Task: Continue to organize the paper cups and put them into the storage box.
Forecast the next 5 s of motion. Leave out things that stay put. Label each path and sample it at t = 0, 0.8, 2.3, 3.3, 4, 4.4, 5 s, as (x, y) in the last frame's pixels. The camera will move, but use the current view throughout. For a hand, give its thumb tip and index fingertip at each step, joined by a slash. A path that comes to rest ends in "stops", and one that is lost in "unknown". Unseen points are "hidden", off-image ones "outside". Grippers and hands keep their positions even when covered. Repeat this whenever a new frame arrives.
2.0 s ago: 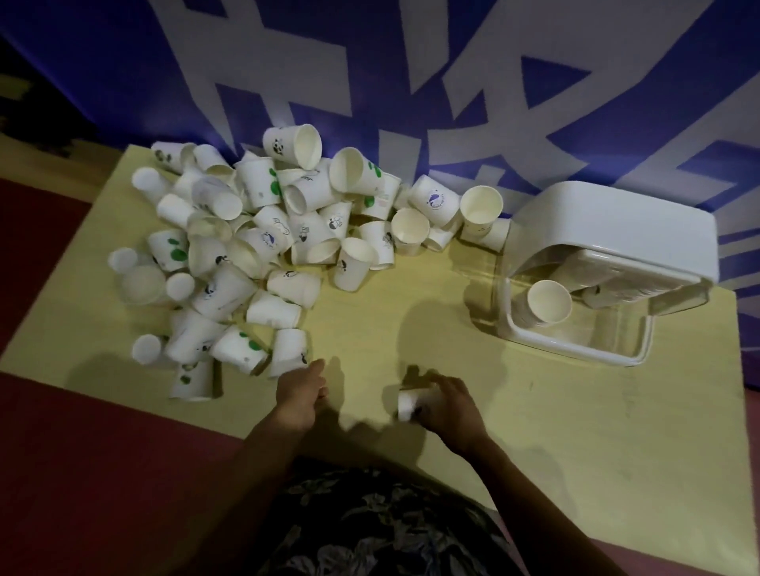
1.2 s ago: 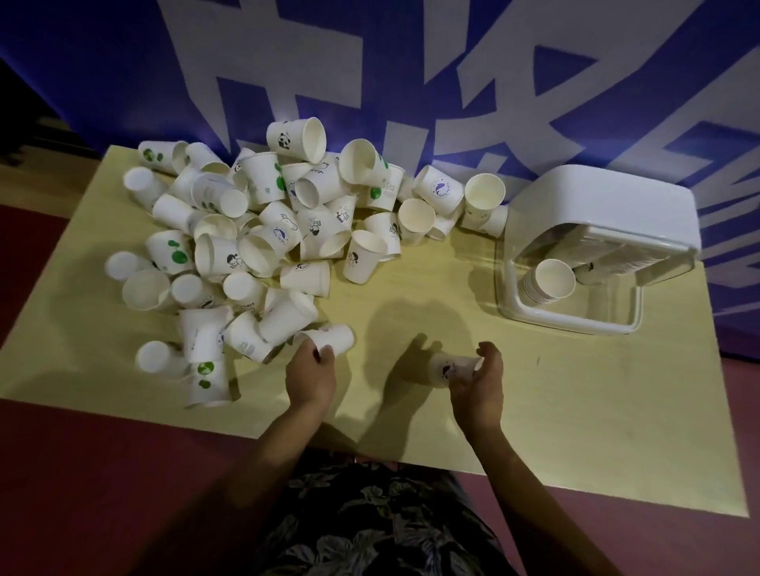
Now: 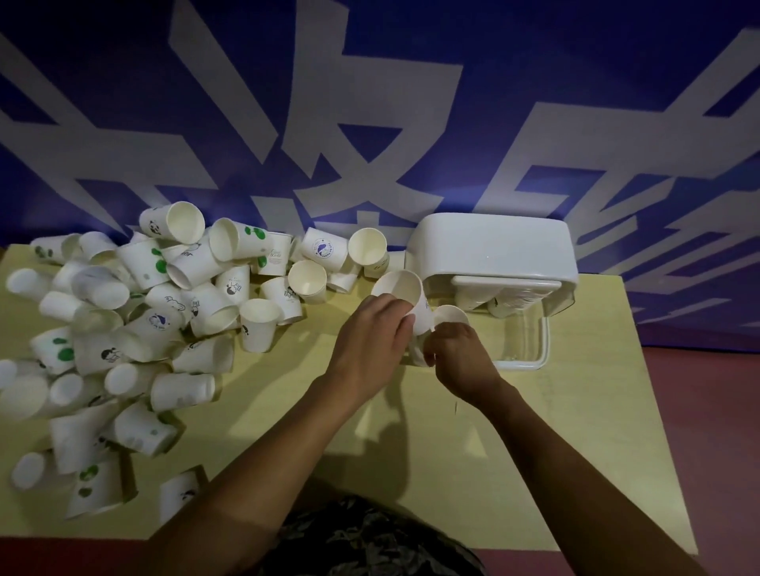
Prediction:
white paper cup with small print: (403, 302) (447, 324) (449, 326) (449, 326) hidden hidden hidden
paper cup with green leaves: (146, 430) (146, 430) (139, 443) (351, 363) (445, 326) hidden hidden
paper cup with blue whale: (180, 494) (180, 494) (125, 513) (243, 395) (411, 305) (453, 316) (446, 326)
left hand: (407, 312)/(407, 316) (462, 338)/(464, 326) (114, 512)/(124, 510) (254, 404)/(259, 399) (414, 325)/(420, 316) (448, 341)/(461, 335) (386, 335)/(390, 333)
right hand: (449, 361)/(439, 369) (501, 374)/(488, 376) (127, 447)/(115, 418) (348, 391)/(347, 382) (448, 353)/(441, 356) (486, 355)/(477, 346) (421, 367)/(417, 370)

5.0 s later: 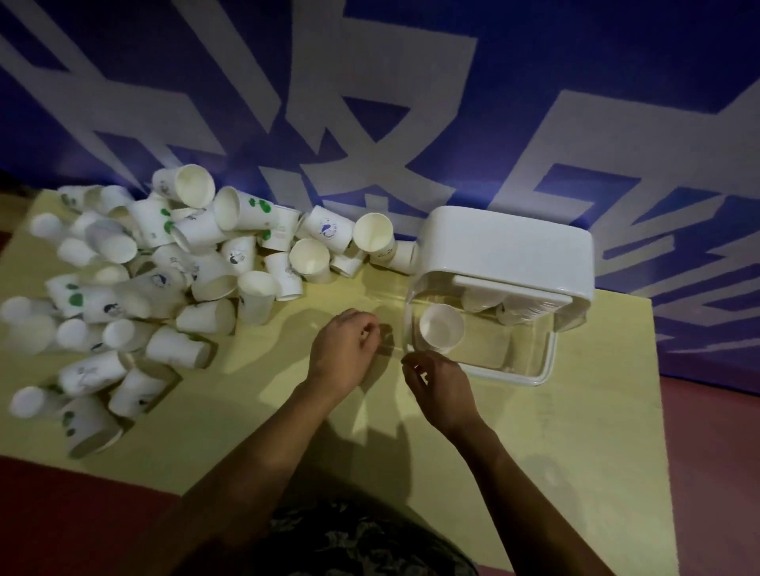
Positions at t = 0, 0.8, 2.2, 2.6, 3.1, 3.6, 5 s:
white paper cup: (375, 236) (372, 238) (445, 321) hidden hidden hidden hidden
paper cup with cartoon face: (256, 297) (262, 287) (406, 311) (447, 320) (439, 326) stops
paper cup with green leaves: (243, 210) (243, 210) (243, 210) (243, 210) (243, 210) (243, 210) (352, 350)
paper cup with blue whale: (328, 229) (328, 229) (328, 229) (328, 229) (328, 229) (328, 229) (304, 335)
left hand: (375, 328)/(379, 325) (249, 293)/(257, 288) (401, 335)/(409, 325) (445, 343)/(455, 340) (391, 325)/(397, 318) (275, 280)/(267, 259) (306, 341)/(309, 340)
right hand: (407, 366)/(403, 367) (367, 267)/(366, 250) (437, 352)/(434, 357) (487, 368)/(481, 354) (430, 375)/(421, 368) (328, 297)/(323, 286) (367, 367)/(364, 357)

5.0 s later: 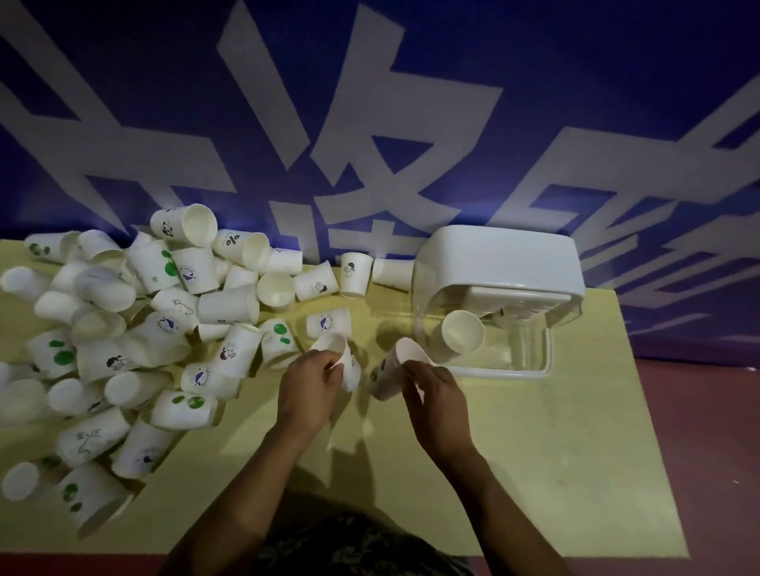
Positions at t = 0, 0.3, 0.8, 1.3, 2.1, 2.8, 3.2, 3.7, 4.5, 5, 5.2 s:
paper cup with green leaves: (398, 367) (506, 313) (468, 332) hidden hidden hidden hidden hidden hidden hidden hidden
paper cup with blue whale: (338, 360) (390, 335) (436, 314) (465, 335) (466, 317) hidden hidden hidden hidden hidden hidden
paper cup with green print and text: (279, 342) (279, 342) (279, 342) (279, 342) (279, 342) (279, 342) (279, 342) (299, 334) (423, 334) (477, 345) (482, 349)
paper cup with blue whale: (329, 324) (329, 324) (329, 324) (329, 324) (329, 324) (329, 324) (329, 324) (327, 322) (469, 359) (545, 349) (535, 351)
stack of nested paper cups: (450, 340) (450, 340) (450, 340) (450, 340) (455, 328) (448, 302) stops
left hand: (340, 365)/(343, 364) (389, 344)/(391, 346) (441, 334)/(442, 325) (468, 353)/(472, 352) (463, 331)/(454, 323) (439, 333)/(438, 325) (327, 349)/(328, 353) (299, 342)/(301, 344) (415, 343)/(418, 335) (494, 361)/(492, 355) (501, 366)/(498, 353)
right hand: (406, 382)/(402, 373) (505, 344)/(500, 330) (469, 363)/(459, 360) (506, 377)/(499, 362) (478, 333)/(468, 324) (463, 328)/(457, 325) (398, 350)/(389, 349) (341, 334)/(339, 336) (482, 374)/(473, 373) (546, 377)/(530, 361) (549, 382)/(530, 361)

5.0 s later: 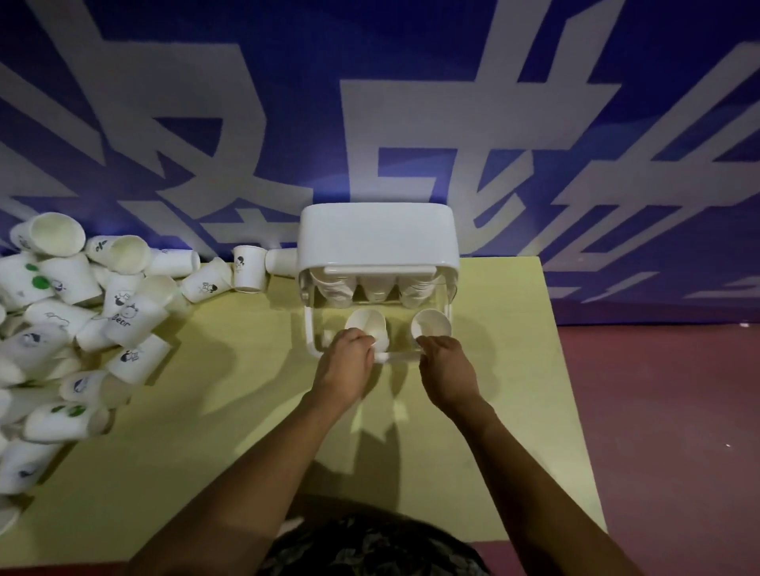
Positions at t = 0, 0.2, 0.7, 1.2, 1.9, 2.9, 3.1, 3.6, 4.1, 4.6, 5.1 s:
paper cup with cartoon face: (139, 357) (139, 357) (139, 357) (139, 357) (160, 356) (316, 314) (361, 320) (381, 335) (358, 313) (362, 313) (375, 318)
paper cup with cartoon face: (205, 281) (205, 281) (205, 281) (205, 281) (203, 281) (396, 329) (431, 325) (424, 326) (415, 329) (424, 327) (420, 321)
left hand: (369, 345)/(374, 339) (383, 350)/(387, 336) (301, 355)/(303, 345) (137, 382)/(131, 381) (126, 372)/(126, 378) (307, 335)/(316, 327) (356, 340)/(368, 328) (386, 347)/(395, 347) (354, 347)/(364, 332) (363, 334)/(373, 323) (383, 331)/(386, 323)
right hand: (430, 357)/(417, 342) (434, 362)/(420, 341) (356, 353)/(348, 345) (243, 360)/(239, 353) (197, 295)/(196, 289) (389, 357)/(387, 348) (424, 354)/(420, 342) (428, 354)/(417, 353) (409, 359)/(402, 348) (425, 352)/(414, 344) (417, 344)/(415, 322)

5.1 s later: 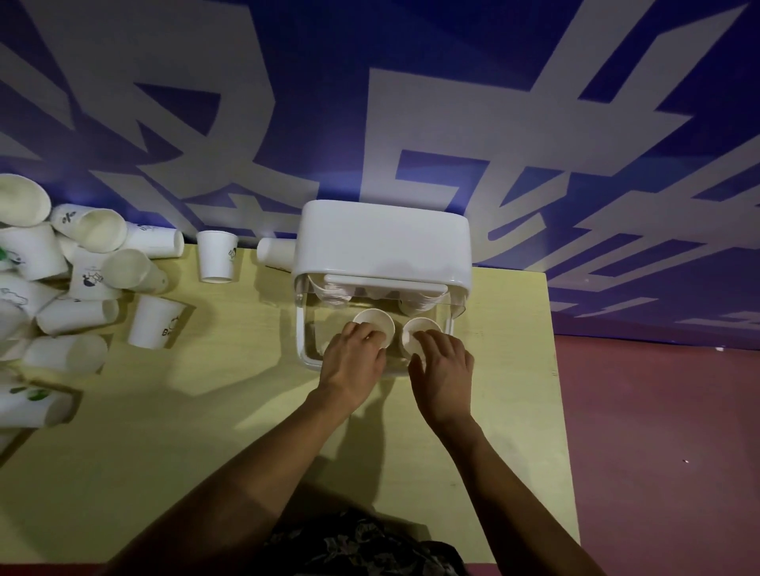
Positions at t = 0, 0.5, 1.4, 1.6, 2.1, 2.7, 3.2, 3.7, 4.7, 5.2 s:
paper cup with deer print: (156, 322) (156, 322) (172, 340) (168, 356) (200, 385) (339, 332) (370, 338) stops
plain white paper cup: (275, 253) (275, 253) (253, 282) (245, 328) (257, 401) (424, 349) stops
white paper cup with small print: (65, 354) (65, 354) (65, 354) (65, 354) (65, 354) (65, 354) (65, 354) (65, 354) (71, 347) (129, 352)
paper cup with green leaves: (134, 271) (134, 271) (134, 271) (134, 271) (134, 271) (134, 271) (134, 271) (134, 271) (134, 271) (171, 319)
left hand: (381, 345)/(384, 336) (214, 341)/(211, 322) (170, 327)/(172, 311) (168, 340)/(172, 328) (197, 390)/(204, 374) (339, 362)/(346, 356) (377, 353)/(379, 355) (288, 360)/(295, 352) (54, 360)/(42, 343) (92, 358)/(98, 343)
right hand: (416, 362)/(416, 339) (263, 344)/(263, 323) (245, 281)/(251, 276) (243, 314)/(247, 291) (267, 384)/(271, 381) (416, 378)/(418, 363) (431, 375)/(423, 376) (343, 373)/(336, 363) (124, 314)/(119, 281) (169, 348)/(163, 337)

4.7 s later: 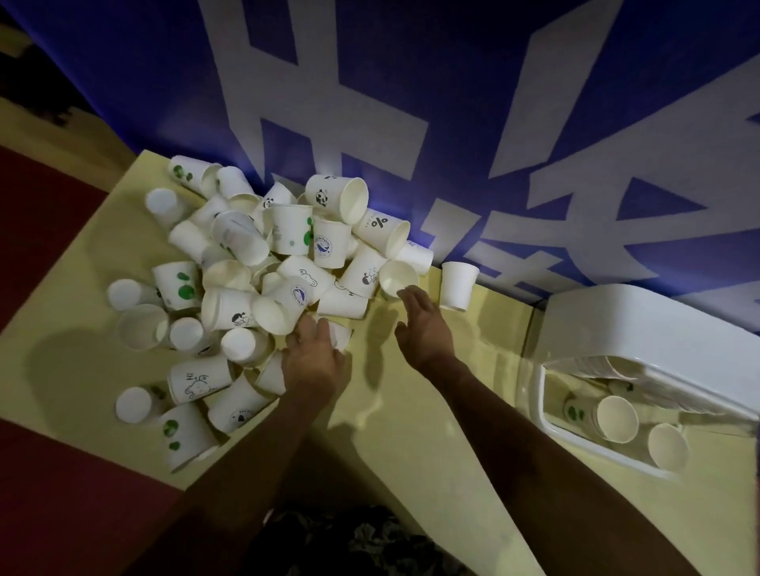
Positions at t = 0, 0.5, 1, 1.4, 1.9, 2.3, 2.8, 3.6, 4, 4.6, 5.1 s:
white paper cup with small print: (331, 336) (384, 359) (414, 367) (550, 421) (662, 428) (610, 421) (614, 422) (614, 422) (614, 422) (614, 422) hidden
paper cup with green leaves: (398, 279) (426, 340) (487, 402) (604, 467) (728, 461) (667, 447) stops
paper cup with green leaves: (273, 373) (273, 373) (273, 373) (273, 373) (273, 373) (273, 373) (273, 373) (278, 384) (280, 389) (387, 354) (590, 404)
paper cup with cartoon face: (457, 285) (457, 285) (457, 285) (457, 285) (457, 285) (457, 285) (457, 285) (457, 285) (450, 286) (447, 374) (665, 445)
left hand: (338, 351)/(321, 328) (370, 359)/(371, 345) (413, 392)/(423, 388) (556, 447)/(563, 434) (684, 458)/(674, 452) (624, 444)/(623, 438) (579, 437)/(580, 429) (321, 370)/(308, 340) (340, 370)/(336, 341) (389, 377)/(398, 368) (600, 439)/(604, 433)
right hand: (403, 327)/(401, 295) (434, 372)/(428, 358) (490, 437)/(485, 426) (608, 487)/(612, 487) (730, 499)/(733, 488) (675, 486)/(672, 491) (627, 468)/(619, 459) (447, 331)/(455, 309) (445, 295)/(457, 266) (459, 376)/(458, 374) (671, 485)/(672, 472)

